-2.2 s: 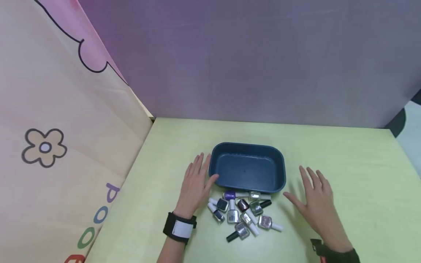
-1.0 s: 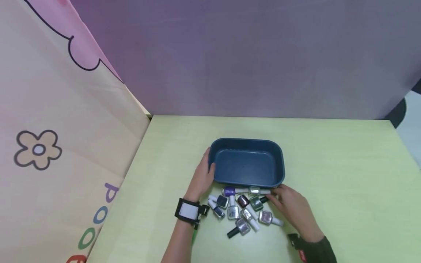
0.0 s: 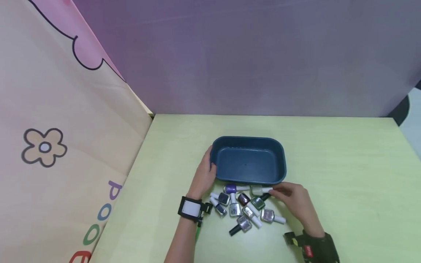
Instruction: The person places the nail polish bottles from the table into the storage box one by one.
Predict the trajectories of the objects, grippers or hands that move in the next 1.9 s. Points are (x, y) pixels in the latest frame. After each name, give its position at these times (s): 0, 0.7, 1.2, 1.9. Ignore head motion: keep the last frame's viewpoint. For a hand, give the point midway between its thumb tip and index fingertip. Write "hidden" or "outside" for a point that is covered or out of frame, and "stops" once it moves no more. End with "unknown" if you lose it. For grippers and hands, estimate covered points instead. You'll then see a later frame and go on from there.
pale green nail polish bottle with white cap: (260, 190) (269, 192) (279, 180) (277, 170)
right hand: (271, 190) (277, 189) (286, 176) (280, 168)

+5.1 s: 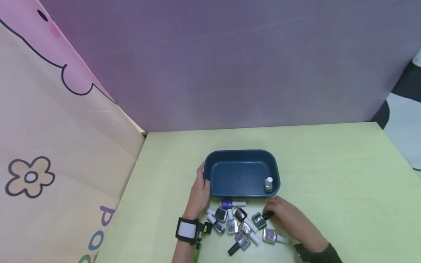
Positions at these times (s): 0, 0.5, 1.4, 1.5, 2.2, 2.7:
dark green nail polish bottle with black cap: (261, 219) (260, 218) (257, 203) (258, 201) (261, 191) (260, 187)
right hand: (267, 216) (267, 217) (263, 204) (263, 202) (264, 192) (264, 187)

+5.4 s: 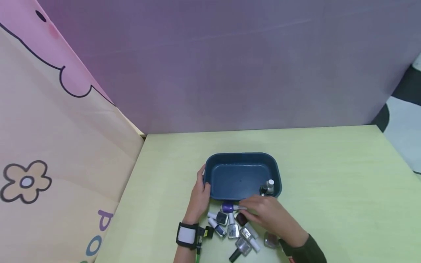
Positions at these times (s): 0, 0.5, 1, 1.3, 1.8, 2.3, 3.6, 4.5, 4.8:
purple nail polish bottle with white cap: (231, 208) (230, 209) (230, 209) (230, 210) (231, 211) (232, 211) (249, 208) (252, 199) (253, 195)
right hand: (241, 210) (237, 215) (241, 218) (242, 220) (241, 221) (243, 220) (251, 206) (254, 197) (255, 192)

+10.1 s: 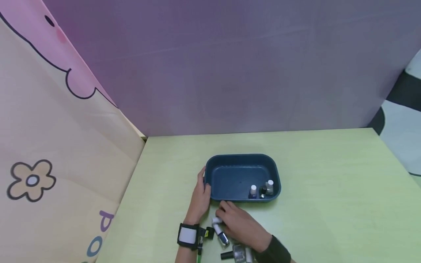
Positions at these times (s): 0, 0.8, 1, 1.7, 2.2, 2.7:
dark navy nail polish bottle with white cap: (219, 221) (222, 219) (225, 218) (233, 203) (237, 199) (240, 194)
right hand: (220, 222) (222, 221) (224, 219) (232, 206) (235, 201) (237, 196)

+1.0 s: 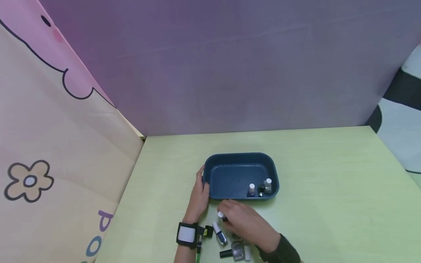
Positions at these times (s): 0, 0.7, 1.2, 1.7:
dark navy nail polish bottle with white cap: (223, 217) (232, 202) (235, 197) (238, 193)
right hand: (222, 218) (230, 205) (233, 200) (235, 195)

